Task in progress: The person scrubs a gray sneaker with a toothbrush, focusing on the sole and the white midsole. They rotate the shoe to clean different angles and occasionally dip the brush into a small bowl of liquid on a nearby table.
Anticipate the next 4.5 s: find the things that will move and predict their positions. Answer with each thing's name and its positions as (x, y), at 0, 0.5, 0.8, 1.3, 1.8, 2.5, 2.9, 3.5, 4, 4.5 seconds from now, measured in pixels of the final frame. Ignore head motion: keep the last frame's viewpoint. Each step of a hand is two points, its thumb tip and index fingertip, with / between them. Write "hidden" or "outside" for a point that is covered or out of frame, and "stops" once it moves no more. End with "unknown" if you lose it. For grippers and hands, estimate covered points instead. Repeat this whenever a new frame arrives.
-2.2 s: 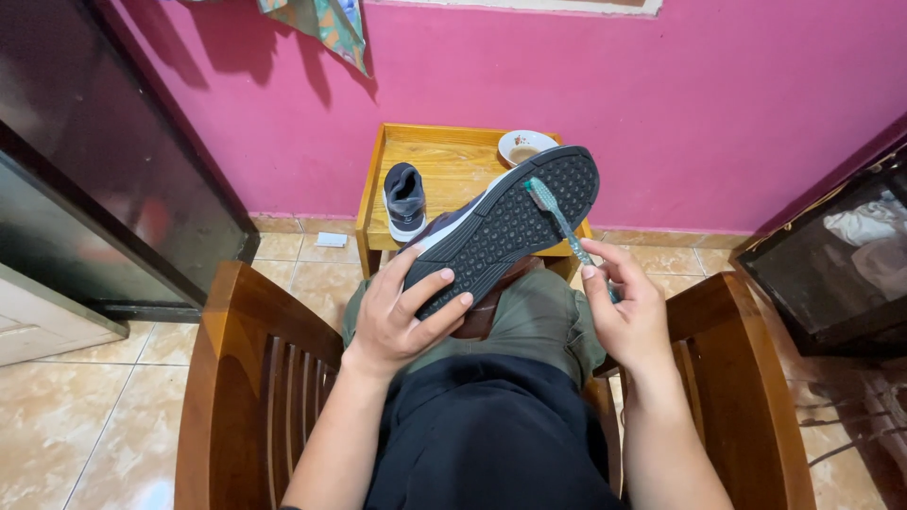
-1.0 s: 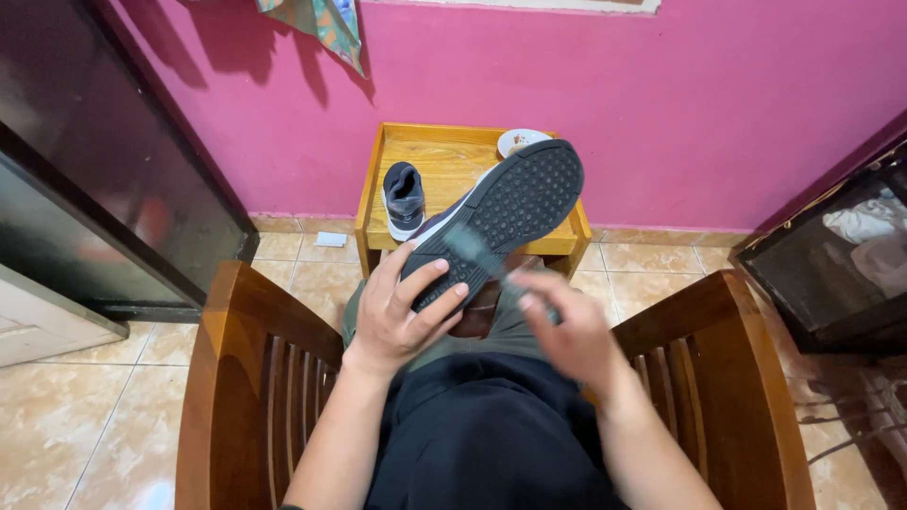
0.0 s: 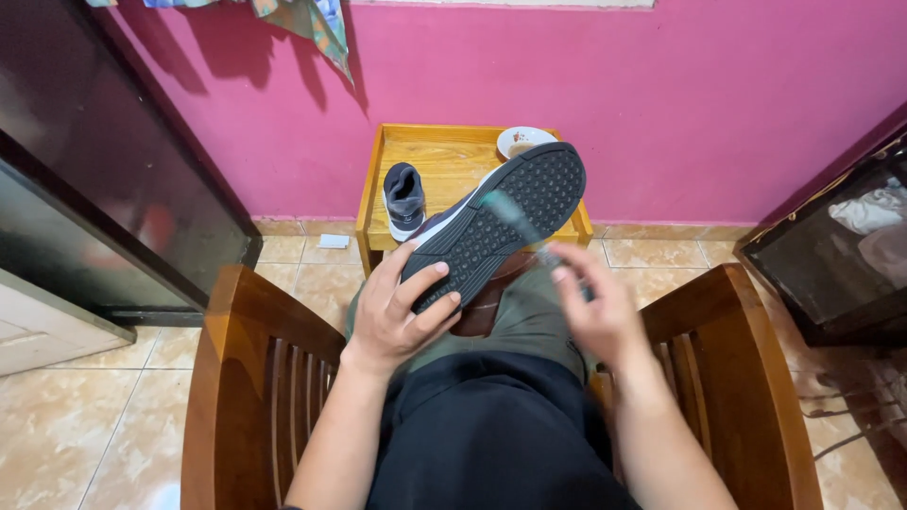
gray sneaker with white midsole: (489, 227) (476, 213) (471, 216) (491, 226) (489, 221) (484, 233) (485, 234) (468, 220) (481, 228) (476, 224)
teal toothbrush: (536, 244) (495, 282) (548, 241) (545, 248) (495, 273) (547, 245) (523, 253) (533, 251) (527, 259) (564, 226)
left hand: (464, 304)/(465, 296) (461, 285)/(430, 290) (458, 285)/(420, 302) (471, 294)/(441, 313) (471, 297)/(438, 311) (471, 307)/(439, 314) (469, 309)/(438, 318) (461, 289)/(424, 304) (467, 300)/(434, 312) (462, 294)/(434, 271)
right hand: (557, 276)/(547, 252) (532, 298)/(515, 280) (562, 274)/(552, 249) (556, 275)/(547, 250) (526, 297)/(513, 274) (564, 273)/(555, 246) (550, 280)/(541, 253) (544, 280)/(536, 255) (557, 276)/(548, 253) (582, 262)/(580, 235)

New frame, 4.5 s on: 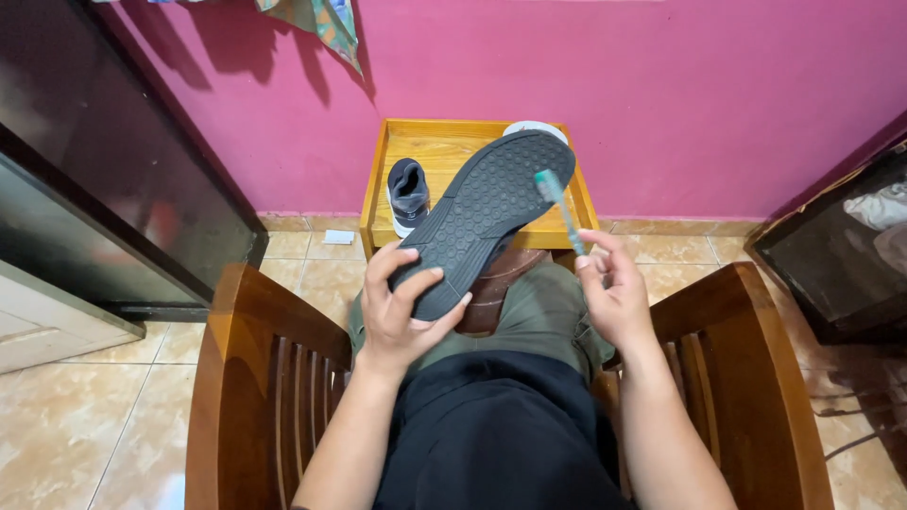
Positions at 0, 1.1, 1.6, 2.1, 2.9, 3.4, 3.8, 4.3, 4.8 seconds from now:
gray sneaker with white midsole: (479, 222) (475, 242) (470, 235) (466, 223) (467, 192) (561, 277) (532, 260) (465, 219) (441, 207)
teal toothbrush: (570, 224) (562, 239) (549, 247) (561, 240) (607, 228) (670, 235) (645, 254) (534, 236) (543, 206)
left hand: (465, 293)/(436, 271) (439, 267)/(430, 246) (439, 271)/(425, 249) (420, 266)/(405, 246) (399, 280)/(413, 248) (453, 281)/(497, 260) (495, 327)/(456, 244) (442, 272)/(405, 244) (424, 263)/(384, 239)
right hand: (589, 260)/(586, 233) (585, 270)/(574, 250) (570, 276)/(559, 255) (581, 271)/(572, 248) (570, 267)/(581, 262) (633, 271)/(606, 249) (594, 241)/(588, 229) (537, 262)/(545, 283) (539, 245)/(540, 258)

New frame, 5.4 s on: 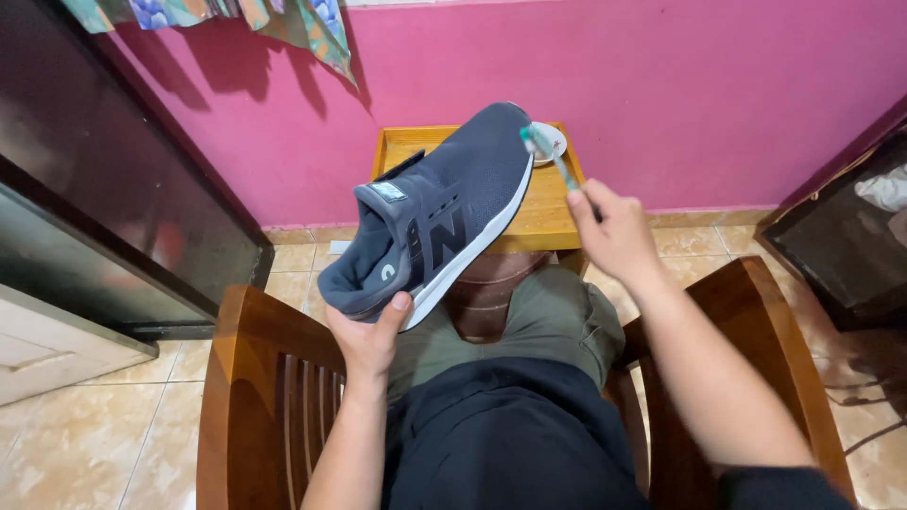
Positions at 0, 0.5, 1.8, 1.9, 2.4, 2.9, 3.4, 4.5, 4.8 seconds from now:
gray sneaker with white midsole: (432, 220) (467, 211) (465, 250) (458, 254) (474, 269) (472, 277) (479, 284) (475, 260) (473, 258)
teal toothbrush: (561, 170) (550, 220) (551, 227) (569, 196) (515, 262) (595, 203) (594, 212) (574, 199) (557, 210)
left hand: (423, 285)/(375, 247) (453, 296)/(388, 230) (389, 303)/(405, 278) (391, 298)/(414, 283) (429, 306)/(453, 300) (425, 305)/(445, 303) (432, 311)/(453, 311) (423, 298)/(446, 293) (422, 292)/(447, 290)
right hand: (569, 200)/(578, 223) (569, 242)/(588, 253) (564, 247)/(576, 259) (569, 237)/(580, 253) (543, 276)/(558, 281) (619, 218)/(622, 204) (620, 214)/(638, 209) (590, 214)/(603, 214) (582, 228)/(587, 228)

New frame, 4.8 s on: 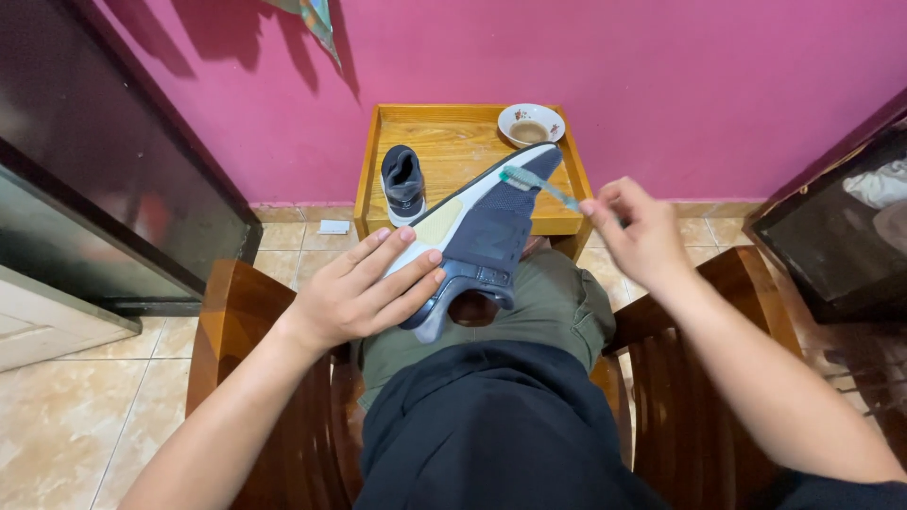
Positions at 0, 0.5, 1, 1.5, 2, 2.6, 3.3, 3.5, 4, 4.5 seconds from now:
gray sneaker with white midsole: (475, 238) (468, 233) (464, 229) (462, 234) (457, 225) (458, 237) (462, 243) (449, 228) (445, 214) (450, 222)
teal toothbrush: (558, 194) (533, 233) (527, 241) (568, 179) (533, 215) (538, 198) (556, 181) (557, 173) (559, 171) (541, 190)
left hand: (421, 272)/(446, 271) (419, 266)/(444, 264) (419, 262)/(443, 258) (416, 268)/(440, 262) (408, 260)/(435, 250) (412, 265)/(441, 254) (420, 265)/(445, 260) (402, 260)/(426, 240) (403, 260)/(412, 222) (392, 272)/(417, 236)
right hand: (582, 213)/(588, 213) (560, 238)/(567, 237) (555, 241)/(561, 235) (591, 204)/(587, 201) (566, 229)/(559, 226) (567, 228)/(554, 210) (580, 212)/(569, 191) (587, 208)/(576, 181) (582, 211)/(569, 189) (571, 216)/(559, 192)

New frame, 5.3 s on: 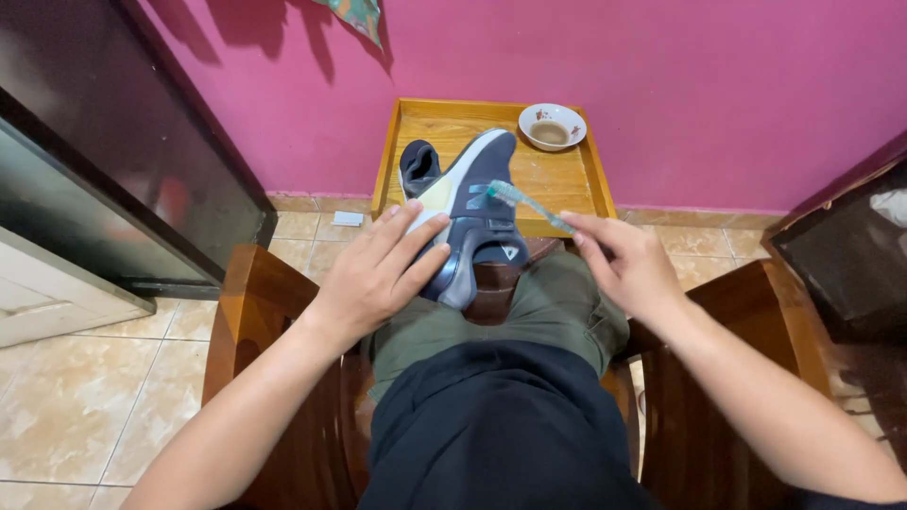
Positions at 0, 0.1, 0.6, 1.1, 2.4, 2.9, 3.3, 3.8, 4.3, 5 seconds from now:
gray sneaker with white midsole: (468, 215) (464, 214) (464, 224) (469, 241) (493, 255) (496, 259) (497, 262) (494, 256) stops
teal toothbrush: (543, 214) (519, 238) (526, 239) (530, 235) (549, 214) (585, 186) (590, 205) (587, 196) (544, 238) (555, 231)
left hand: (430, 259)/(457, 238) (429, 257)/(453, 235) (449, 289)/(447, 235) (460, 306)/(457, 248) (460, 308)/(469, 309) (458, 319)/(466, 330) (459, 319)/(474, 335) (460, 318)/(468, 333) stops
right hand: (574, 246)/(558, 225) (561, 258)/(546, 238) (554, 262)/(533, 243) (571, 256)/(550, 242) (585, 234)/(568, 216) (610, 214)/(597, 196) (611, 216)/(603, 200) (623, 205)/(609, 197) (597, 229)/(579, 225) (591, 235)/(576, 229)

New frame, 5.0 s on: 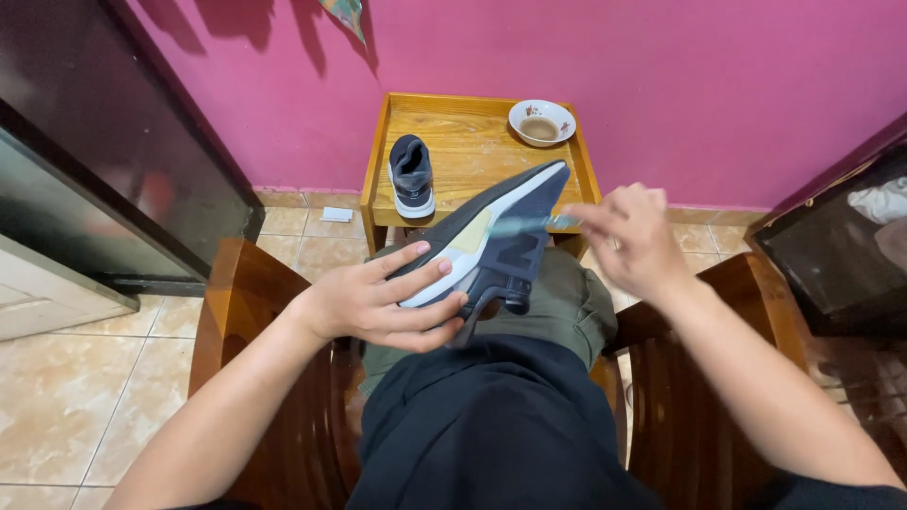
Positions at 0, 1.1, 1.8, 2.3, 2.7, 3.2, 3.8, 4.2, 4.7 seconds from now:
gray sneaker with white midsole: (485, 248) (463, 213) (467, 214) (477, 219) (484, 237) (492, 248) (483, 249) (478, 240) (454, 204)
teal toothbrush: (546, 224) (552, 198) (518, 238) (564, 220) (587, 205) (556, 224) (542, 243) (553, 222) (556, 193)
left hand: (455, 307)/(463, 319) (429, 272)/(450, 277) (433, 273)/(463, 274) (405, 297)/(433, 266) (439, 288)/(439, 247) (448, 297)/(438, 239) (439, 317)/(450, 266) (434, 290)/(421, 232) (422, 234)/(367, 183)
right hand: (581, 228)/(567, 221) (575, 223)/(559, 207) (560, 242)/(544, 227) (590, 222)/(582, 208) (608, 208)/(602, 198) (593, 225)/(586, 217) (577, 238)/(569, 230) (586, 231)/(576, 217) (583, 220)/(571, 203)

